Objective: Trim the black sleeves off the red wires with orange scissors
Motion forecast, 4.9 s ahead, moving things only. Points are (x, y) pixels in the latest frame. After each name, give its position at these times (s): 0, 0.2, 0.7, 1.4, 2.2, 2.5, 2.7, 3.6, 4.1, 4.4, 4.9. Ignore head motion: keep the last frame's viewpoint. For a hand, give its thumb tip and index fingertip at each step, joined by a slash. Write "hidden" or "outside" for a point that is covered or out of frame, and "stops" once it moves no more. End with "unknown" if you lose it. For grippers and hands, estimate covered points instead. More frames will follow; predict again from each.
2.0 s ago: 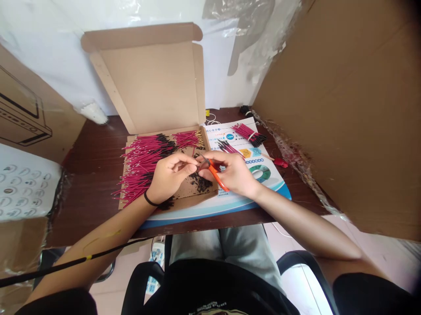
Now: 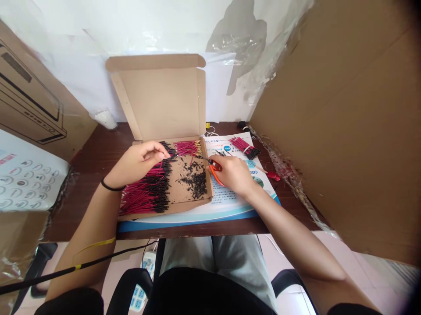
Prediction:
orange-handled scissors: (214, 168) (213, 169) (207, 174) stops
red wire with black sleeve: (166, 157) (175, 168) (189, 167) (191, 170) stops
left hand: (167, 154)/(168, 157) (173, 155)/(175, 156) (189, 163)/(190, 166) (193, 169)/(193, 171) stops
right hand: (210, 166)/(210, 161) (211, 166)/(208, 160) (202, 172)/(199, 162) (202, 174)/(200, 169) (201, 171)/(199, 162) (200, 173)/(199, 167) (199, 175)/(197, 169) (199, 175)/(198, 168) (202, 173)/(201, 167) (200, 174)/(199, 167) (205, 172)/(201, 167)

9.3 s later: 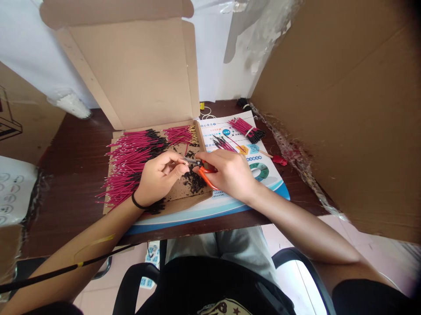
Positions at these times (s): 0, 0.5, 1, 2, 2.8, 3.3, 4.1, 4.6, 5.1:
orange-handled scissors: (203, 169) (201, 171) (204, 167) (202, 163) (204, 161) (200, 167) (203, 164) (198, 175) (206, 164)
red wire with black sleeve: (186, 163) (186, 164) (182, 160) (177, 159) (180, 156) (177, 164) (181, 158) (184, 166) (185, 159)
left hand: (189, 165)/(184, 165) (188, 165)/(184, 164) (183, 159)/(180, 160) (172, 151)/(176, 160) (180, 160)/(175, 170) (176, 160)/(185, 166) (181, 162)/(180, 168) (185, 165)/(191, 164) (182, 158)/(184, 155)
right hand: (199, 166)/(195, 158) (198, 168)/(194, 162) (197, 165)/(191, 150) (207, 156)/(196, 149) (211, 155)/(203, 151) (206, 159)/(195, 154) (206, 158)/(197, 150) (198, 169)/(191, 160) (202, 161)/(198, 151)

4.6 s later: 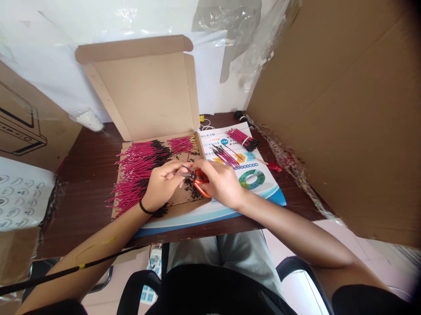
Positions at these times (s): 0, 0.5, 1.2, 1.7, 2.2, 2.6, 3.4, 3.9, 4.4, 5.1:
orange-handled scissors: (198, 181) (205, 171) (201, 176) (200, 176) (202, 177) (202, 174) (203, 176) (205, 172) (201, 176) (202, 175)
left hand: (186, 171)/(192, 171) (183, 165)/(185, 162) (188, 171)/(188, 170) stops
right hand: (198, 175)/(191, 167) (202, 168)/(198, 159) (197, 172)/(197, 167) (196, 173)/(197, 168) (202, 173)/(199, 170) (200, 172)/(198, 165) (204, 171)/(201, 170) (201, 169)/(198, 160) (198, 172)/(196, 166) (202, 171)/(201, 168)

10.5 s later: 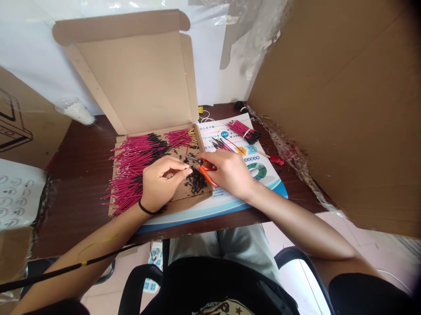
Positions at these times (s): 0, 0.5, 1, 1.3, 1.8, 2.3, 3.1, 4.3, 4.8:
left hand: (189, 169)/(186, 170) (190, 169)/(188, 170) (194, 175)/(196, 178) (195, 174)/(194, 179) (192, 173)/(191, 173) (186, 166)/(186, 163) (186, 164)/(190, 163) (183, 161)/(189, 160) (187, 165)/(188, 165)
right hand: (200, 165)/(197, 159) (198, 167)/(195, 159) (196, 165)/(196, 161) (189, 180)/(192, 169) (194, 172)/(195, 165) (196, 170)/(195, 162) (199, 168)/(197, 161) (202, 163)/(198, 154) (196, 169)/(186, 154)

